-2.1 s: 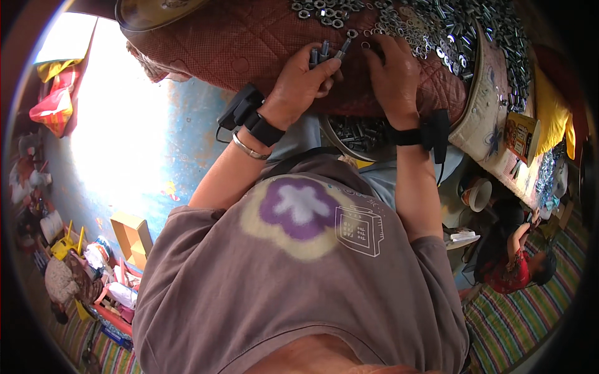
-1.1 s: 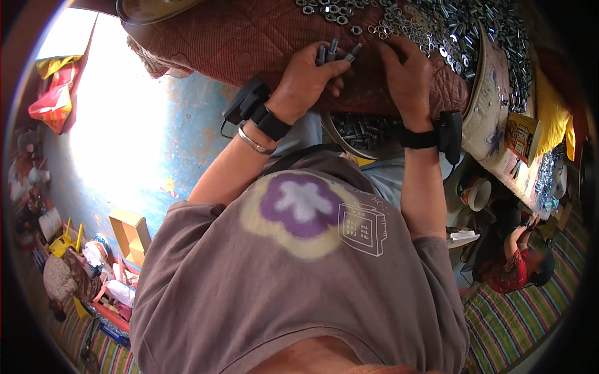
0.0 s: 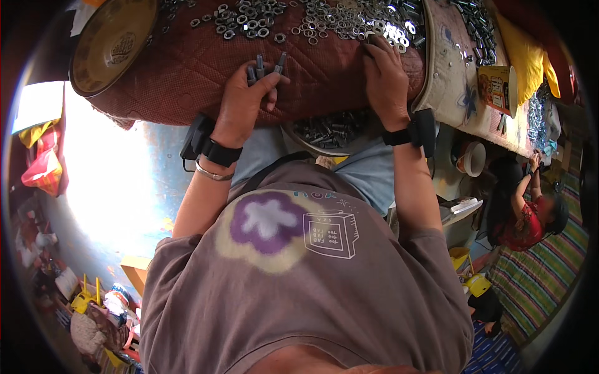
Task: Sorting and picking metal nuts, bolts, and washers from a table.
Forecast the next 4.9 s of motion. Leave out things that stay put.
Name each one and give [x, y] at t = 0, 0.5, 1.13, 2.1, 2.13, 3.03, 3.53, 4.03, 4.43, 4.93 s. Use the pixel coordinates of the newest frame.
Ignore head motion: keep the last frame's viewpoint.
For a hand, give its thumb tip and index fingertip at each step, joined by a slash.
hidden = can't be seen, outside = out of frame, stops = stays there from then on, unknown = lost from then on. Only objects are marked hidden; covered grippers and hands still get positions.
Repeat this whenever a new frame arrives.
bunch of steel bolts: [263, 68] [297, 73] hidden [289, 76] [288, 76] [281, 72] [270, 71] [280, 74] [300, 90] [314, 108]
flat steel washer: hidden [375, 45] [372, 46] [307, 78] [306, 77] [299, 73] [286, 70] [297, 74] [315, 89] [326, 107]
steel hex nut: [280, 37] [280, 37] [280, 37] [280, 37] [280, 37] [280, 37] [280, 37] [303, 60] [322, 83] [333, 105]
small split lock washer: hidden hidden hidden hidden hidden [306, 62] [288, 68] [299, 71] hidden hidden
left hand: [276, 75]/[273, 70] [309, 82]/[308, 76] unknown
right hand: [370, 57]/[370, 46] [381, 53]/[385, 44] [386, 44]/[388, 43] [331, 83]/[318, 64] [329, 84]/[316, 66] [306, 67]/[306, 64] [288, 40]/[283, 29] [311, 62]/[310, 58] [327, 82]/[327, 82] [337, 95]/[341, 109]

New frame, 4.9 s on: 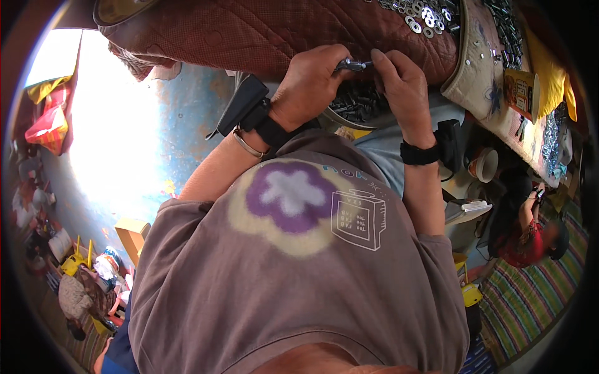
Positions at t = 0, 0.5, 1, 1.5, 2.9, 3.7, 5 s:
bunch of steel bolts: [349, 65] [350, 71] [351, 82] [353, 89] [337, 73] [345, 72] [335, 62]
flat steel washer: [361, 65] [363, 76] [364, 89] [366, 95] hidden hidden hidden
steel hex nut: [371, 63] [376, 72] [383, 90] [379, 94] hidden hidden hidden
flat steel washer: hidden hidden hidden hidden hidden [412, 31] [346, 63]
left hand: [349, 69]/[351, 61] [354, 82]/[354, 75] [354, 96]/[356, 90] [356, 101]/[357, 97] [350, 82]/[350, 79] [356, 82]/[354, 78] [346, 74]/[343, 69]
right hand: [374, 56]/[375, 72] [377, 77]/[373, 72] [385, 94]/[381, 81] [379, 90]/[376, 90] [408, 70]/[409, 62] [414, 35]/[419, 31] [371, 25]/[373, 19]

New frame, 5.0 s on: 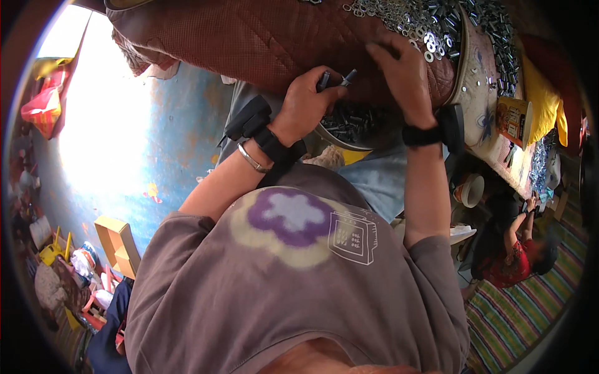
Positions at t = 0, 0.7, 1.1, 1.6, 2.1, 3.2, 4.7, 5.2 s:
bunch of steel bolts: [334, 80] [329, 78] [323, 74] [321, 75] [335, 90] [340, 96] [344, 100] [346, 102]
flat steel washer: [345, 82] [345, 79] [335, 73] [334, 73] [350, 92] [354, 99] [356, 104] [357, 106]
steel hex nut: hidden [318, 1] [319, 1] [343, 47] [357, 86] [361, 97] [367, 101] [369, 104]
small split lock washer: hidden [352, 70] [337, 71] [336, 71] hidden hidden hidden hidden
left hand: [344, 93]/[342, 88] [343, 88]/[341, 82] [331, 85]/[329, 79] [330, 86]/[329, 81] [347, 103]/[344, 96] [346, 108]/[344, 101] [348, 111]/[349, 104] [348, 113]/[348, 103]
right hand: [375, 46]/[377, 41] [354, 76]/[352, 75] [323, 6]/[334, 4] [350, 50]/[347, 43] [363, 88]/[361, 80] [365, 101]/[362, 91] [371, 94]/[370, 96] [371, 99]/[369, 101]

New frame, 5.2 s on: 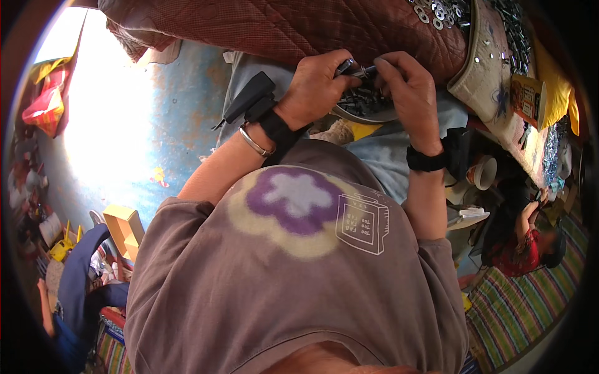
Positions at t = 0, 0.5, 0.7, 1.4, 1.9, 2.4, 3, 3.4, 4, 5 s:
bunch of steel bolts: [352, 68] [353, 70] [352, 69] [349, 71] [346, 68] [352, 72] [353, 72] [352, 74] [349, 64] [382, 42]
steel hex nut: [375, 67] [373, 71] [373, 69] [388, 76] [369, 66] [370, 74] [372, 77] [371, 71] [370, 63] hidden
left hand: [354, 79]/[354, 70] [357, 80]/[356, 70] [357, 80]/[356, 71] [353, 83]/[353, 73] [357, 82]/[353, 76] [358, 86]/[357, 78] [358, 87]/[357, 79] [357, 85]/[355, 78] [358, 78]/[356, 70] [392, 52]/[394, 52]
right hand: [378, 64]/[376, 66] [372, 59]/[376, 74] [378, 63]/[377, 69] [393, 78]/[391, 69] [373, 67]/[375, 57] [375, 73]/[375, 66] [378, 71]/[376, 69] [372, 78]/[377, 75] [405, 82]/[402, 60] [434, 29]/[439, 27]

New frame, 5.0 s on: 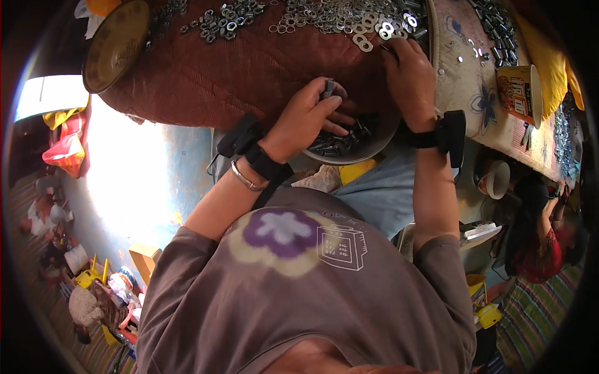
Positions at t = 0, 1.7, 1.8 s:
bunch of steel bolts: [328, 88] [314, 67] [315, 66]
flat steel washer: [385, 47] [314, 65] [315, 64]
left hand: [339, 97]/[345, 94] [316, 80]/[320, 70] [315, 79]/[318, 69]
right hand: [386, 52]/[392, 47] [335, 78]/[317, 53] [335, 76]/[319, 50]

